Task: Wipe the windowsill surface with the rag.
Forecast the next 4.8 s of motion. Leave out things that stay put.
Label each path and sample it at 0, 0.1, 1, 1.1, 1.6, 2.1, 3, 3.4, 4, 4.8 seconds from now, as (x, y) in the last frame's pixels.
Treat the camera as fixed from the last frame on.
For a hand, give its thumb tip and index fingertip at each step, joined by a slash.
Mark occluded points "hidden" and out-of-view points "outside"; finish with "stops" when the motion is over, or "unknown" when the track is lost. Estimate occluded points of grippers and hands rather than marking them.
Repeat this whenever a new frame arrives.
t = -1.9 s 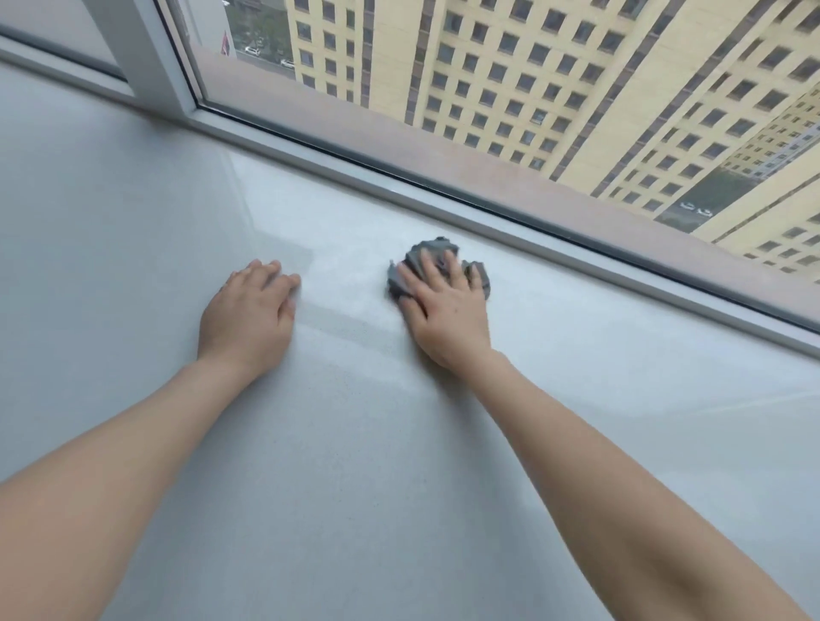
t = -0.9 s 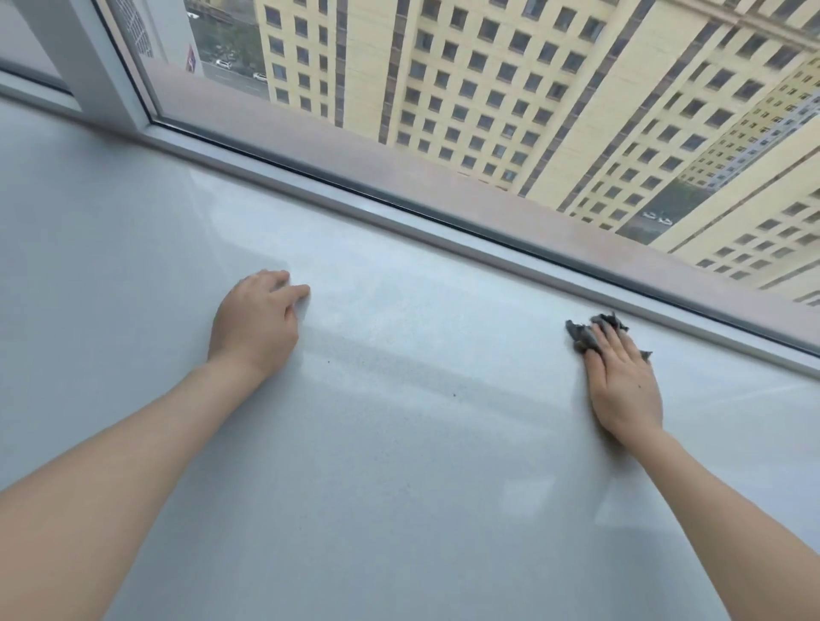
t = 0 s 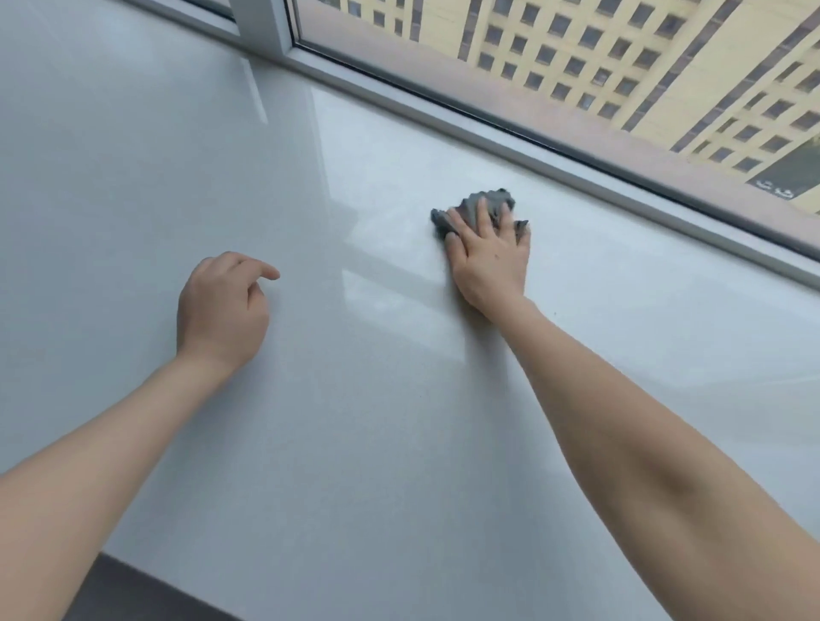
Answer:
gray cleaning rag: (479, 218) (405, 294) (335, 453) (407, 485) (683, 525) (589, 369) (625, 166) (642, 166) (578, 135) outside
left hand: (239, 283)/(269, 275) (225, 281)/(256, 270) (288, 305)/(323, 295) (319, 299)/(352, 291) (420, 284)/(447, 284) (467, 271)/(484, 272) (524, 177)/(521, 166) (535, 183)/(526, 180) (556, 191)/(547, 184) (544, 231)/(535, 216)
right hand: (450, 235)/(448, 213) (382, 333)/(371, 304) (320, 508)/(307, 470) (396, 534)/(379, 493) (637, 507)/(638, 492) (573, 389)/(562, 368) (586, 175)/(592, 156) (625, 175)/(616, 162) (577, 147)/(571, 123) outside

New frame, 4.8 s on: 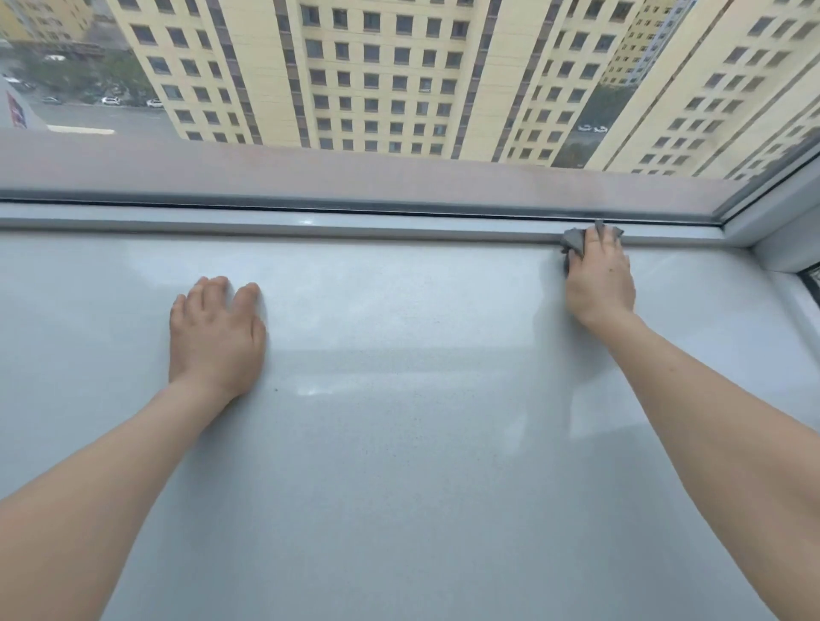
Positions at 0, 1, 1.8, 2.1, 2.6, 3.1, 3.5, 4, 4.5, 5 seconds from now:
gray cleaning rag: (589, 245) (536, 301) (686, 313) (707, 388) (606, 475) (586, 419) (588, 297) (546, 283) (548, 553) outside
left hand: (247, 316)/(245, 297) (459, 318)/(453, 310) (433, 307)/(435, 284) (425, 298)/(428, 277) (424, 291)/(425, 261) (411, 275)/(412, 249) (397, 277)/(400, 253) (361, 266)/(366, 245) (332, 289)/(335, 266) (202, 376)/(224, 356)
right hand: (574, 252)/(590, 230) (491, 327)/(479, 299) (663, 303)/(670, 283) (675, 381)/(700, 361) (601, 490)/(575, 455) (557, 402)/(570, 375) (574, 283)/(591, 267) (524, 268)/(542, 249) (498, 554)/(516, 484) outside/(344, 616)

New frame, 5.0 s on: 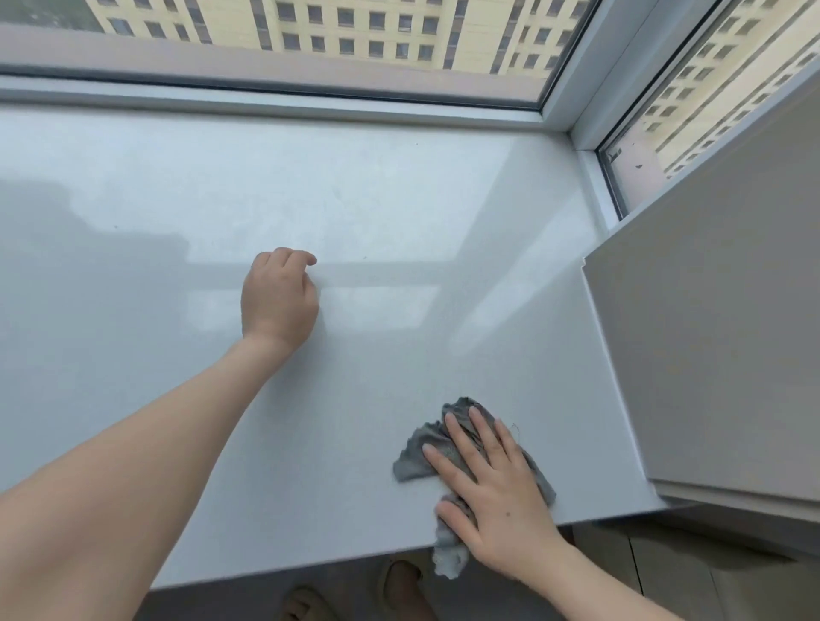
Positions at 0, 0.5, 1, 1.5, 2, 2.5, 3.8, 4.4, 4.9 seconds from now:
gray cleaning rag: (468, 479) (405, 478) (490, 308) (476, 209) (392, 249) (375, 243) (522, 502) (421, 309) (226, 485)
left hand: (294, 273)/(306, 259) (219, 311)/(232, 294) (231, 297)/(239, 282) (264, 229)/(259, 218) (282, 248)/(274, 235) (295, 267)/(288, 255) (199, 459)/(199, 423) (109, 520)/(113, 482) (45, 515)/(49, 476)
right hand: (435, 499)/(422, 445) (362, 478)/(385, 424) (455, 290)/(489, 271) (453, 202)/(470, 181) (375, 264)/(358, 239) (352, 256)/(336, 232) (483, 524)/(484, 464) (389, 306)/(411, 270) (201, 527)/(172, 493)

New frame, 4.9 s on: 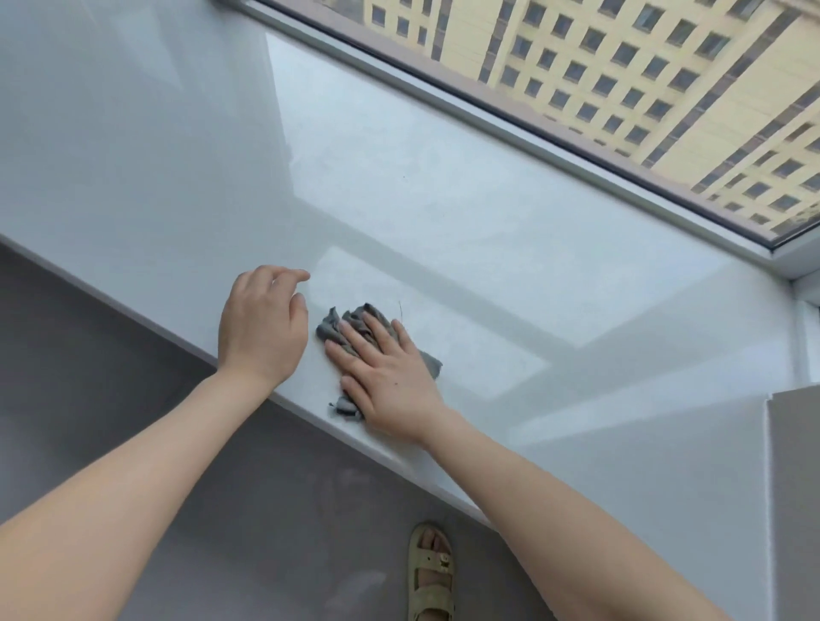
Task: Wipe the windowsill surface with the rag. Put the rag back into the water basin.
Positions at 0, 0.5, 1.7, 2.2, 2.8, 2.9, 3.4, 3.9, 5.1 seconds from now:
gray cleaning rag: (372, 360) (661, 552) hidden hidden hidden hidden hidden hidden outside
left hand: (292, 293)/(301, 275) (234, 322)/(253, 296) unknown
right hand: (346, 374)/(334, 343) (647, 574)/(661, 537) unknown

